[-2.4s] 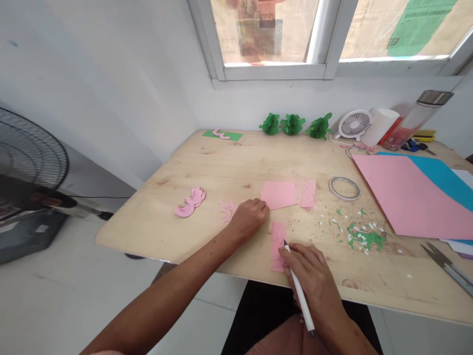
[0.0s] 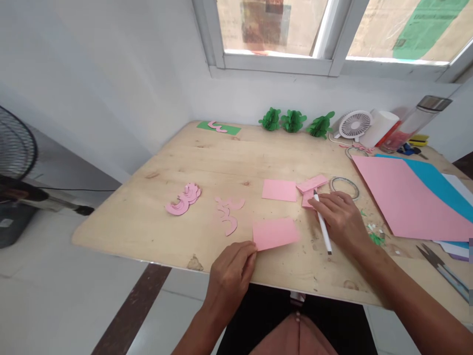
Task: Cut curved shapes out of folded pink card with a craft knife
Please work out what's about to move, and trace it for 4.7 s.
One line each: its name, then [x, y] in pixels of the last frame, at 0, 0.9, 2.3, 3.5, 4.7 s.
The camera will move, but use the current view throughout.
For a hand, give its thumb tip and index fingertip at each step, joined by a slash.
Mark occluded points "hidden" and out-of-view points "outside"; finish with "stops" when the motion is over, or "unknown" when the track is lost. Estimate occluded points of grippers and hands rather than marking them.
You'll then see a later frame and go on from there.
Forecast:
white pen: [323, 223] [323, 294] [310, 277] [306, 275] [304, 274]
plain pink card: [276, 233] [282, 257] [280, 254] stops
left hand: [251, 254]/[259, 253] [262, 269]/[271, 272] [283, 292]/[286, 267] stops
right hand: [317, 206]/[308, 202] [303, 265]/[295, 262] [296, 254]/[293, 249] stops

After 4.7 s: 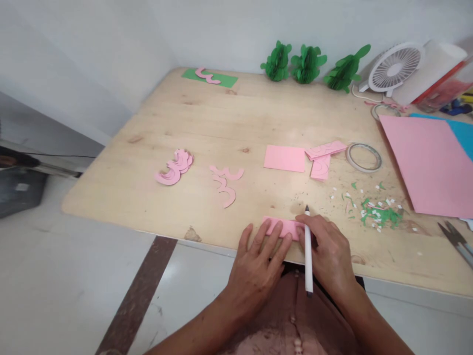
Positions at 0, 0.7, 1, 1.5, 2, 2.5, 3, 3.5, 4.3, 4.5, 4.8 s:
white pen: [308, 251] [308, 251] [308, 251] [307, 249] [322, 282] [312, 290] [333, 290] [317, 286] [315, 285] [317, 285] [292, 286]
left hand: [282, 262]/[290, 238] [282, 262]/[290, 238] [282, 260]/[290, 237] [280, 257]/[290, 236] [279, 256]/[290, 237] [282, 257]/[291, 236] [279, 256]/[291, 236] [280, 257]/[291, 237] [247, 255]/[259, 230] [262, 262]/[276, 239] [263, 259]/[275, 238]
right hand: [301, 230]/[295, 223] [302, 229]/[295, 222] [301, 229]/[295, 222] [299, 227]/[295, 222] [304, 251]/[295, 237] [297, 263]/[288, 249] [321, 264]/[307, 254] [302, 262]/[292, 248] [304, 259]/[292, 250] [303, 259]/[294, 249] [282, 263]/[272, 249]

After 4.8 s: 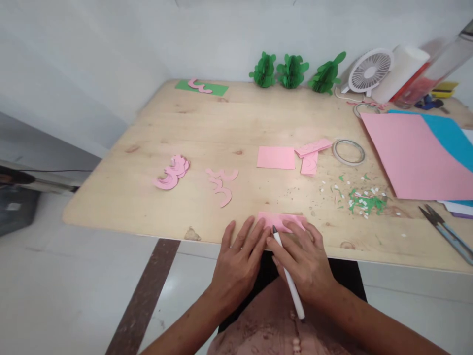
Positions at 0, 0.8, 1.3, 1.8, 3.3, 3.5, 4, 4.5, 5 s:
white pen: [288, 273] [322, 277] [323, 277] [311, 274] [315, 259] [325, 270] [350, 257] [336, 255] [302, 250]
plain pink card: [281, 223] [285, 223] [282, 222] [274, 218] [276, 231] [263, 225] [272, 228] [280, 225] [277, 225]
wavy pink paper cutout: [221, 191] [221, 191] [221, 191] [222, 191] [255, 216] [275, 227] [301, 220] [293, 223] [280, 223]
left hand: [260, 252]/[271, 231] [277, 252]/[287, 230] [238, 249]/[252, 228] [221, 209]/[221, 204] [263, 235]/[254, 225] [280, 249]/[278, 242] [256, 238]/[261, 222] [272, 230]/[279, 220] [271, 234]/[277, 228]
right hand: [278, 254]/[268, 241] [311, 252]/[300, 241] [312, 250]/[300, 241] [300, 251]/[290, 236] [295, 231]/[291, 221] [289, 239]/[291, 225] [312, 227]/[316, 218] [304, 230]/[306, 222] [291, 225]/[289, 219]

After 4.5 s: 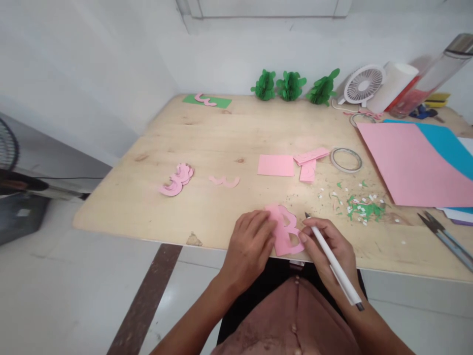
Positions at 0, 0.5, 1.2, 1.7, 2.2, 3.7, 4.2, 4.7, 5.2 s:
white pen: [333, 260] [300, 256] [296, 266] [294, 265] [292, 263] [291, 260] [291, 259] [292, 259] [295, 264]
wavy pink paper cutout: [292, 229] [279, 228] stops
right hand: [302, 235]/[304, 227] [290, 230]/[287, 225] [287, 245]/[277, 234] [287, 245]/[276, 235] [288, 244]/[275, 234] [289, 242]/[273, 228] [291, 242]/[274, 228] [290, 242]/[275, 231] [291, 246]/[275, 232]

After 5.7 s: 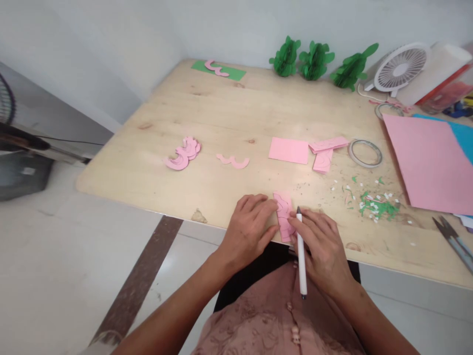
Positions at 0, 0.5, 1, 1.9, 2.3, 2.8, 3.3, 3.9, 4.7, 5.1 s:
white pen: [302, 253] [301, 254] [301, 253] [301, 252] [302, 255] [298, 255] [299, 254] [324, 246] [310, 203] [308, 202]
left hand: [276, 223]/[281, 210] [276, 222]/[281, 210] [275, 223]/[282, 218] [281, 229]/[280, 223] stops
right hand: [298, 234]/[286, 220] [297, 235]/[285, 219] [298, 235]/[284, 218] [296, 235]/[286, 222] [295, 236]/[285, 221] [294, 235]/[282, 223] [294, 235]/[282, 225] [300, 224]/[290, 209] [284, 196]/[280, 194] [282, 197]/[278, 195]

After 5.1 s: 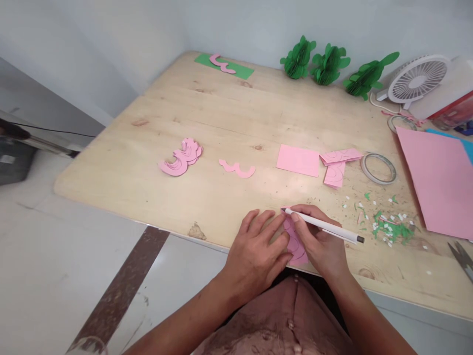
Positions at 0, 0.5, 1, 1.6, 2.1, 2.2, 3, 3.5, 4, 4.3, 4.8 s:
white pen: [323, 225] [324, 228] [326, 232] [331, 240] [332, 243] [333, 244] [338, 247] [341, 252] [344, 255] [346, 260] [344, 260]
right hand: [294, 216]/[289, 212] [296, 217]/[290, 214] [298, 220]/[292, 217] [302, 226]/[297, 223] [304, 228]/[299, 226] [304, 229]/[299, 226] [309, 232]/[303, 228] [311, 234]/[304, 231] [312, 237]/[307, 232] [312, 241]/[306, 238] [311, 242]/[305, 239]

